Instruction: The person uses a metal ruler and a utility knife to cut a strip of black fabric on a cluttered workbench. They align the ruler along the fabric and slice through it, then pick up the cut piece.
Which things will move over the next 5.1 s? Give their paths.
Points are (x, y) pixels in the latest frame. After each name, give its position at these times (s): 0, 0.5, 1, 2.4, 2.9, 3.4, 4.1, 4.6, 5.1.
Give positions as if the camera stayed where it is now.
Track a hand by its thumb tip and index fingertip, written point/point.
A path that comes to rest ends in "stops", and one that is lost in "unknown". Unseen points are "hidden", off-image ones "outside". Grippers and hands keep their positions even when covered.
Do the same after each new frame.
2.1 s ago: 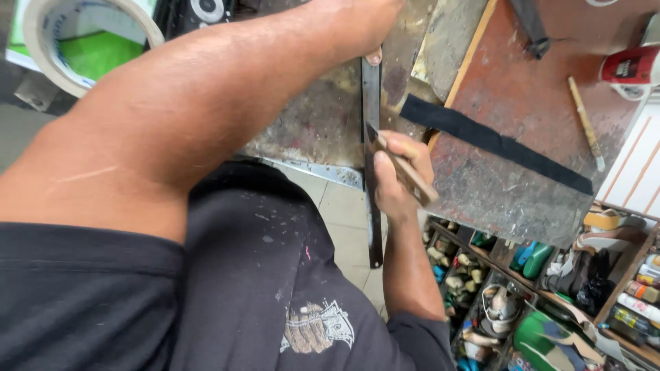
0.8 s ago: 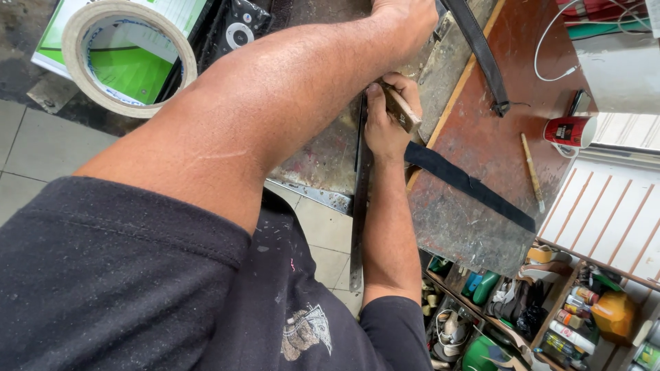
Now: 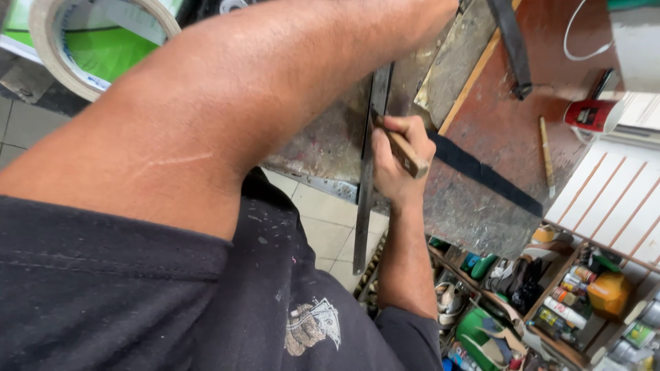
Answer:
long metal ruler: hidden hidden (428, 130) (472, 203) stops
wooden-handled knife: (403, 150) (408, 242) (417, 208) (430, 77) (507, 242) (439, 216) (468, 141) (476, 156) (476, 156)
long black fabric strip: (368, 108) (368, 108) (368, 108) (368, 108) (368, 108) (368, 108) (378, 109) (409, 189) (391, 250)
right hand: (382, 126)/(388, 121) (395, 239)/(395, 246) (415, 220)/(426, 210) (448, 73)/(435, 44) (509, 229)/(494, 221) (433, 217)/(446, 218) (462, 163)/(478, 153) (386, 315)/(381, 284) (455, 299)/(470, 290)

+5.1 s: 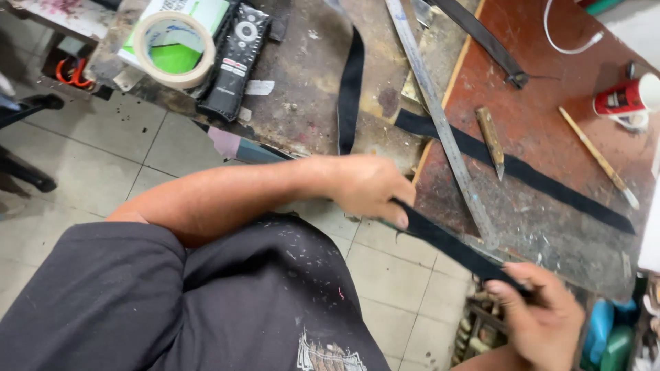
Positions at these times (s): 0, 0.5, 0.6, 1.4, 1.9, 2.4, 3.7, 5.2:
long metal ruler: (435, 111) (435, 111) (435, 111) (435, 111) (435, 111) (528, 196) hidden hidden
long black fabric strip: (397, 209) (443, 191) (442, 194) (401, 147) (452, 172) (481, 163) (528, 124) (484, 208)
left hand: (402, 221)/(404, 213) (378, 127)/(373, 120) (374, 125)/(370, 118) (358, 114)/(365, 99) (434, 138)/(426, 122) (474, 173)/(486, 151) (507, 134)/(506, 139) (453, 178)/(445, 173)
right hand: (496, 282)/(512, 268) (570, 310)/(583, 307) (567, 310)/(588, 305) (580, 262)/(600, 252) (523, 253)/(534, 235) (523, 216)/(525, 208) (571, 185)/(606, 163) (566, 245)/(567, 226)

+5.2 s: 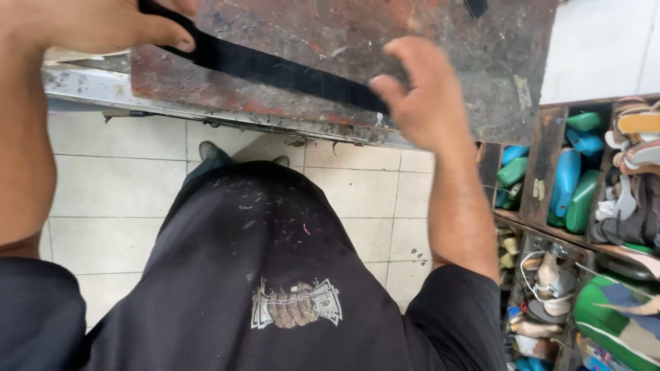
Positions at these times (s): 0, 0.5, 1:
long black fabric strip: (263, 68) (262, 55) (259, 49)
left hand: (191, 34)/(182, 30) (146, 35)/(115, 66) (90, 29)/(115, 26)
right hand: (371, 83)/(385, 56) (421, 93)/(431, 86) (487, 83)/(508, 80)

